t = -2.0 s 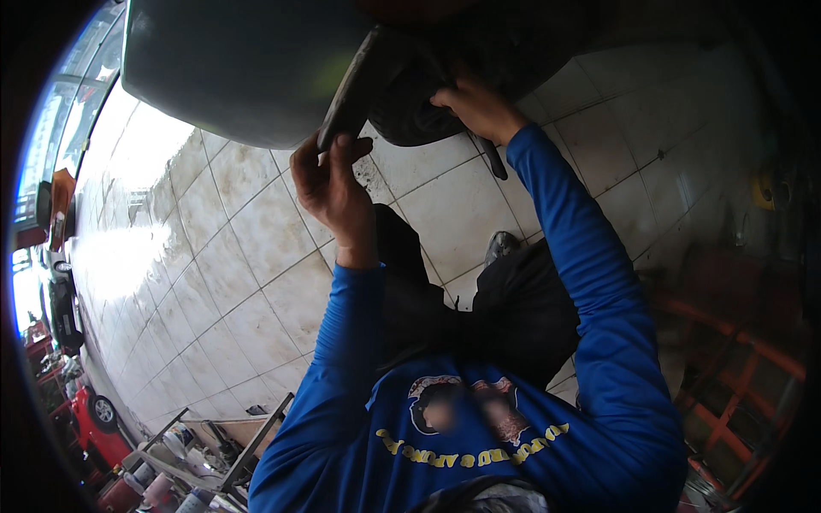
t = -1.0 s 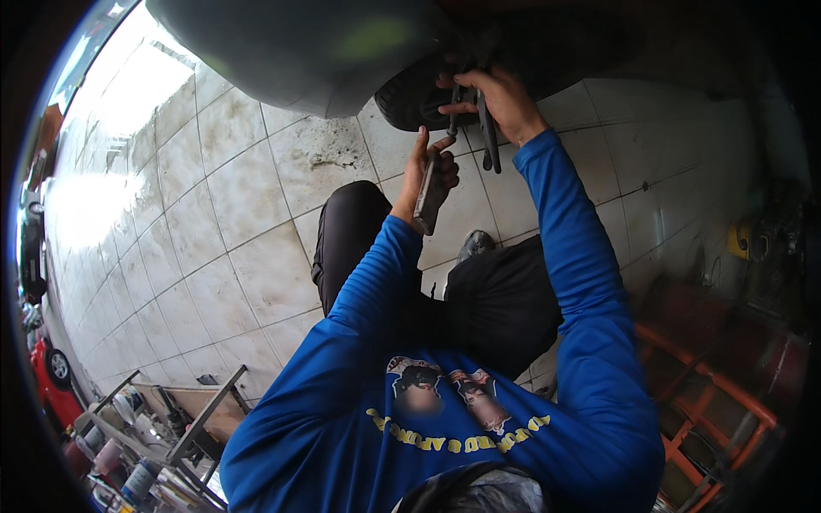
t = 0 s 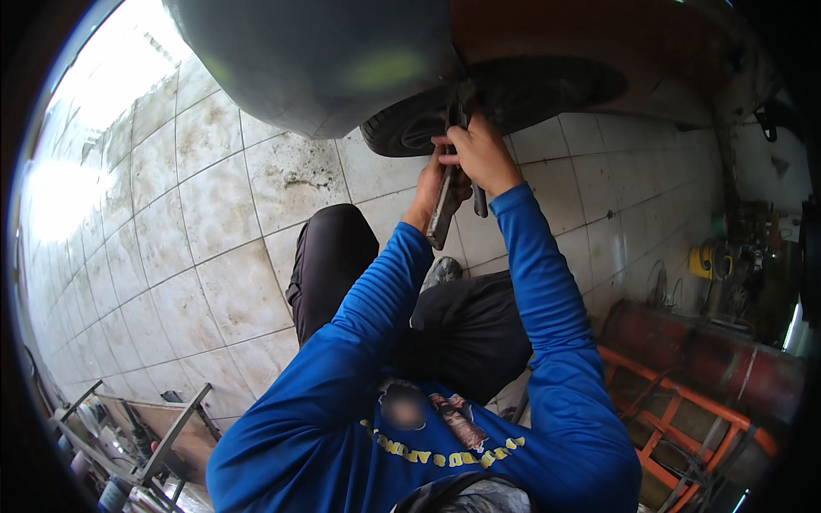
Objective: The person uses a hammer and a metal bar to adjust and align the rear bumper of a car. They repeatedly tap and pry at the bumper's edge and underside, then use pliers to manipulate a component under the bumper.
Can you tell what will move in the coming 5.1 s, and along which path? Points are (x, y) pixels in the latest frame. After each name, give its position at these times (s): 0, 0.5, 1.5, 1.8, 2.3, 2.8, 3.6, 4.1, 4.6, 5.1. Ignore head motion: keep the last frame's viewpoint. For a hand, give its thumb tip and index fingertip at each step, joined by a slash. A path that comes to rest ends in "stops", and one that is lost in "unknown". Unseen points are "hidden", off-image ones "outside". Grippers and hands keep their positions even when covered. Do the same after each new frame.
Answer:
flat metal bar: (444, 209) (436, 214) (440, 211) (435, 205) (431, 264) (398, 99) (464, 68) (456, 68) (489, 60) hidden
left hand: (433, 139)/(457, 163) (437, 149)/(456, 167) (440, 153)/(456, 170) (423, 149)/(450, 168) (414, 229)/(422, 251) (365, 145)/(338, 121) (436, 94)/(434, 64) (425, 91)/(400, 67) (465, 76)/(456, 64) (547, 58)/(543, 36)
right hand: (453, 129)/(449, 115) (451, 129)/(448, 121) (450, 132)/(451, 120) (442, 131)/(441, 122) (458, 129)/(456, 105) (456, 126)/(455, 107) (456, 124)/(455, 106) (448, 104)/(465, 111) (439, 105)/(458, 134) (443, 102)/(449, 105)

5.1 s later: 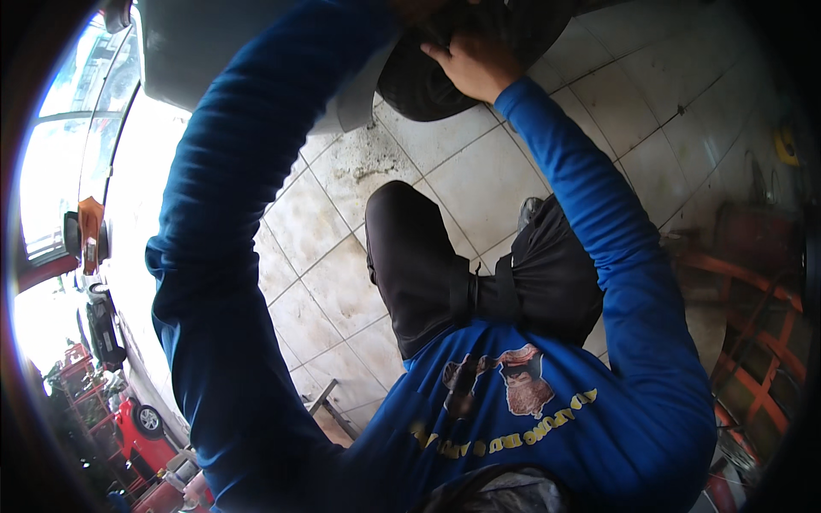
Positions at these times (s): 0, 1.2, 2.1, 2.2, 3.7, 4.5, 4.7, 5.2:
left hand: outside outside outside outside (388, 20)/outside (385, 16)/outside (380, 17)/outside (382, 23)/outside
right hand: (428, 54)/(441, 54) (411, 49)/(447, 65) (397, 55)/(401, 55) (418, 51)/(412, 41) (415, 55)/(433, 55) (421, 45)/(434, 52) (442, 39)/(443, 41) (411, 58)/(415, 52)

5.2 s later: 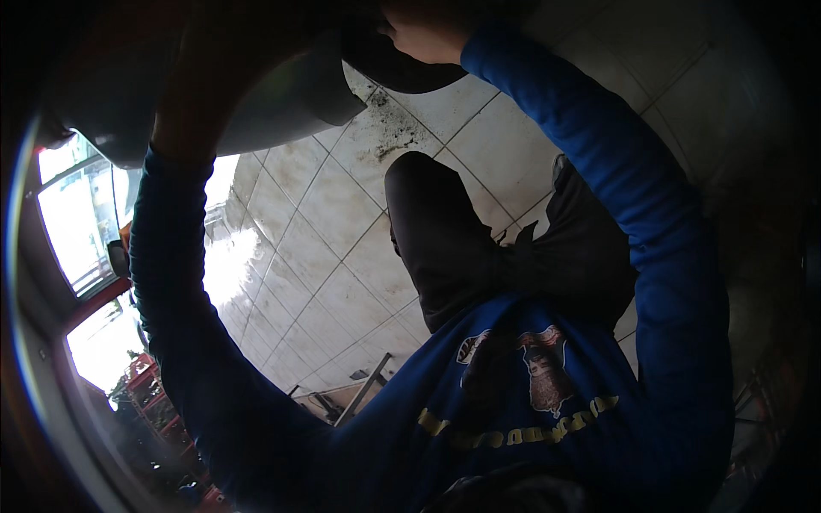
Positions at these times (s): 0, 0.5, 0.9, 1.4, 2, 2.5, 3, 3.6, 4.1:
left hand: (317, 14)/outside outside outside (486, 88)/(488, 83) (487, 54)/(504, 33) (493, 38)/(511, 16) (482, 33)/(503, 11) (481, 36)/(511, 13) (480, 75)/(507, 71)
right hand: (384, 31)/(389, 23) (389, 19)/outside (403, 9)/outside (392, 9)/outside (376, 6)/outside (391, 1)/outside (391, 1)/outside (390, 0)/outside (401, 6)/outside

